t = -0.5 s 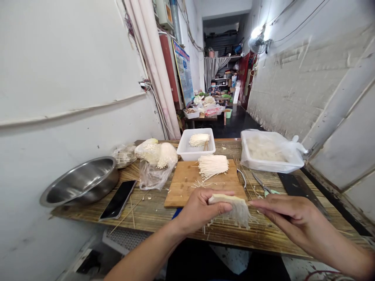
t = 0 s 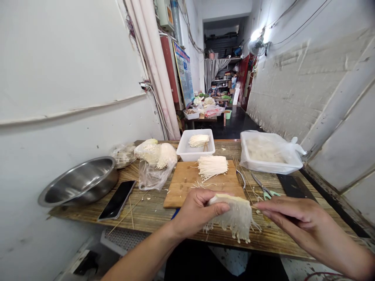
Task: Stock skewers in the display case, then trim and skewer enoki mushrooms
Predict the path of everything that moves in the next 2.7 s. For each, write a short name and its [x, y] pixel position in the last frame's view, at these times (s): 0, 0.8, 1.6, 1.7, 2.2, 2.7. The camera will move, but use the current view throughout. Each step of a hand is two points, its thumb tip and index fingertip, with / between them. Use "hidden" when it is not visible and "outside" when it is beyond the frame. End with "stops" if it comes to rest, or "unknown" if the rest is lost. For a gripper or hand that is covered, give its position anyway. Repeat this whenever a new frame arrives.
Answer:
flat enoki mushroom bunch: [235, 214] [236, 216] [243, 219] [244, 221] [248, 224] [247, 224]
thin bamboo skewer: [253, 206] [254, 209] [263, 213] [265, 215] [270, 217] [270, 216]
left hand: [232, 208]/[234, 206] [237, 211]/[238, 211] [237, 211]/[243, 208] [238, 214]/[245, 208] [242, 217]/[252, 212] [239, 212]/[248, 209]
right hand: [265, 213]/[250, 207] [257, 213]/[249, 215] [272, 219]/[256, 214] [275, 220]/[256, 214] [281, 223]/[259, 217] [281, 223]/[258, 213]

